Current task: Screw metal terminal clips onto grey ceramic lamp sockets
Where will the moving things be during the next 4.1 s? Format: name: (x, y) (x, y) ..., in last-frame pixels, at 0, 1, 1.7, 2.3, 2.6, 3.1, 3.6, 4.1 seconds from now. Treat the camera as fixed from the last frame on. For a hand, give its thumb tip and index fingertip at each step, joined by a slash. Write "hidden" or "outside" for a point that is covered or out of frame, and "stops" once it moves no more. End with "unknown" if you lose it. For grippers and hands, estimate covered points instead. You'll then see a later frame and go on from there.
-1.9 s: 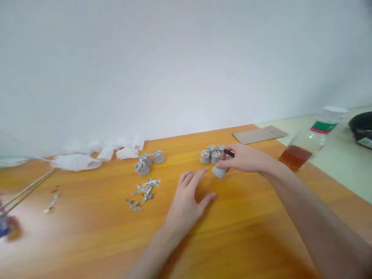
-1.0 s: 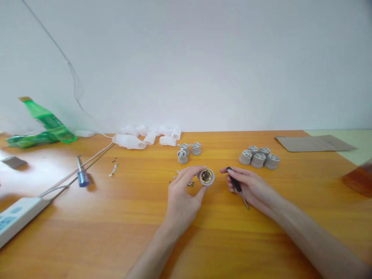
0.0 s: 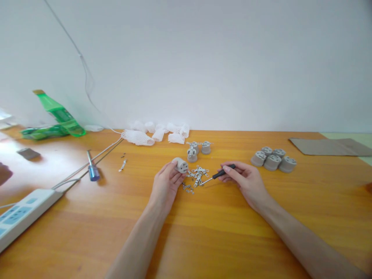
grey ceramic lamp socket: (181, 166) (204, 172) (200, 171) (201, 174) (199, 173) (199, 172) (201, 176) (211, 189)
small black screwdriver: (219, 174) (228, 162) (228, 162) (219, 167) (222, 163) (220, 168) (230, 157) (230, 157)
left hand: (177, 163)/(179, 161) (201, 179)/(203, 159) (199, 176)/(203, 160) (199, 177)/(210, 167) (196, 177)/(201, 165) (197, 177)/(198, 167) (210, 180)/(203, 169) (218, 206)/(217, 183)
right hand: (224, 167)/(222, 166) (238, 158)/(235, 155) (239, 158)/(236, 154) (226, 166)/(223, 160) (234, 162)/(231, 156) (228, 166)/(225, 160) (243, 155)/(242, 151) (243, 155)/(243, 151)

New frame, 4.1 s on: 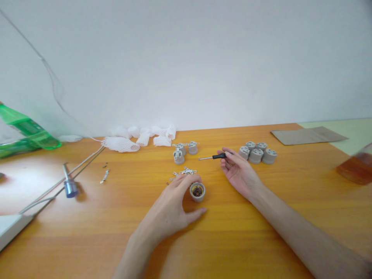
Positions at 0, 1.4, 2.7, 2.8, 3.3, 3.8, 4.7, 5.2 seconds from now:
grey ceramic lamp socket: (198, 191) (169, 169) (171, 170) (173, 171) (185, 177) stops
small black screwdriver: (215, 157) (214, 168) (205, 168) (212, 162) (217, 163) (219, 161) (215, 165) (215, 164)
metal terminal clip: hidden hidden (192, 171) (192, 163) (182, 170) (189, 170) (185, 180) (186, 179)
left hand: (205, 208)/(203, 184) (162, 161)/(167, 166) (164, 166)/(171, 167) (166, 166)/(174, 169) (177, 172)/(185, 173) (181, 174)/(187, 174) (182, 170)/(187, 173) (181, 170)/(186, 173)
right hand: (226, 154)/(227, 150) (217, 157)/(217, 156) (200, 169)/(200, 172) (199, 163)/(199, 166) (194, 172)/(195, 172) (197, 173)/(198, 168) (195, 176)/(194, 173) (195, 176)/(194, 173)

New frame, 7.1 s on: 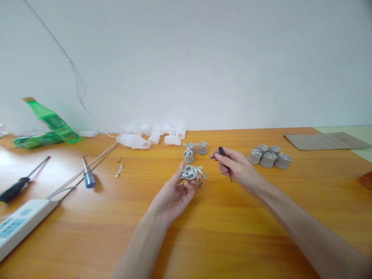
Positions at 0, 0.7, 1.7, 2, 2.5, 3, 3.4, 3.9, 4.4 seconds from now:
grey ceramic lamp socket: (190, 173) (181, 171) (190, 175) stops
small black screwdriver: (226, 163) (210, 172) (215, 160) (215, 159) (215, 159) (213, 164) (214, 164) (214, 163) (213, 160)
metal terminal clip: (191, 174) (182, 171) (191, 174) stops
left hand: (183, 166)/(191, 169) (175, 165)/(180, 168) (186, 168)/(189, 171) (185, 169)/(189, 170) (184, 168)/(189, 170) (185, 168)/(190, 171) (185, 168)/(190, 170) (182, 169)/(191, 171) (181, 170)/(191, 172)
right hand: (214, 155)/(210, 159) (206, 169)/(207, 174) (219, 154)/(215, 157) (219, 153)/(214, 156) (218, 153)/(214, 157) (213, 163)/(209, 166) (214, 161)/(210, 164) (214, 160)/(212, 162) (216, 153)/(212, 157)

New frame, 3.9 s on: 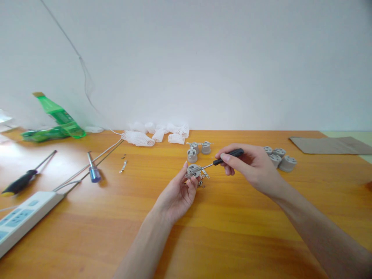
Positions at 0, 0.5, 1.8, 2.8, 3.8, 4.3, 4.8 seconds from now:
grey ceramic lamp socket: (194, 171) (194, 172) (194, 172) (193, 171) (190, 168) stops
left hand: (186, 167)/(195, 169) (184, 168)/(195, 170) (185, 168)/(192, 169) (185, 166)/(192, 168) (186, 165)/(191, 165) (186, 164)/(191, 164) (187, 161)/(190, 162)
right hand: (219, 158)/(217, 161) (222, 152)/(218, 156) (223, 148)/(217, 156) (215, 157)/(212, 161) (216, 164)/(211, 163) (219, 166)/(207, 161) (220, 164)/(208, 160)

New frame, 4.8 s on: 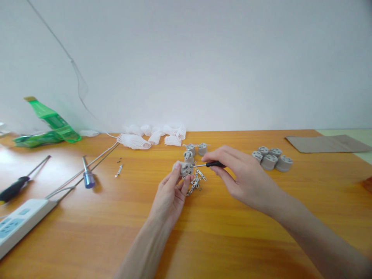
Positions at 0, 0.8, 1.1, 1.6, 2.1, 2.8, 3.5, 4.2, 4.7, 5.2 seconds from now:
grey ceramic lamp socket: (184, 169) (183, 168) (181, 166) (183, 167) (180, 165) (201, 176) (199, 175) (172, 164) stops
small black screwdriver: (212, 164) (217, 162) (213, 160) (216, 162) (213, 164) (215, 174) (214, 175) (209, 165) (211, 163) (207, 165)
metal terminal clip: (188, 170) (190, 170) (188, 167) (190, 169) (189, 171) (193, 184) (190, 186) (183, 165) stops
left hand: (183, 165)/(185, 166) (187, 165)/(190, 165) (184, 163)/(187, 164) (186, 165)/(188, 167) (189, 167)/(188, 167) (199, 181)/(200, 172) (199, 181)/(198, 171) (183, 165)/(182, 164) (182, 163)/(183, 163) (178, 161)/(181, 162)
right hand: (215, 167)/(202, 164) (218, 163)/(209, 158) (218, 165)/(209, 157) (219, 165)/(210, 150) (217, 166)/(209, 165) (210, 179)/(202, 176) (210, 180)/(201, 178) (214, 170)/(201, 159) (216, 165)/(203, 160) (211, 166)/(202, 162)

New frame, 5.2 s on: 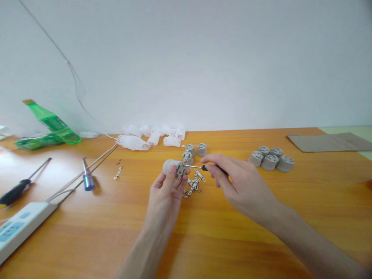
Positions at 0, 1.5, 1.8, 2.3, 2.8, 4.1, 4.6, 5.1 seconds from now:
grey ceramic lamp socket: (173, 168) (178, 170) (183, 173) (187, 174) (178, 169) (198, 179) (196, 179) (194, 178)
small black screwdriver: (206, 168) (209, 169) (216, 168) (217, 169) (208, 175) (213, 182) stops
metal terminal clip: (181, 170) (185, 172) (192, 176) (194, 175) (187, 173) (192, 190) (189, 191) hidden
left hand: (176, 164)/(180, 165) (182, 167)/(185, 166) (191, 171)/(192, 170) (190, 169)/(193, 170) (186, 168)/(186, 168) (202, 187)/(205, 177) (202, 187)/(202, 178) (200, 186)/(200, 180)
right hand: (210, 169)/(200, 165) (212, 168)/(205, 167) (217, 162)/(212, 160) (218, 165)/(210, 163) (209, 180)/(203, 180) (209, 185)/(199, 184) (208, 186)/(198, 186) (206, 187)/(197, 185)

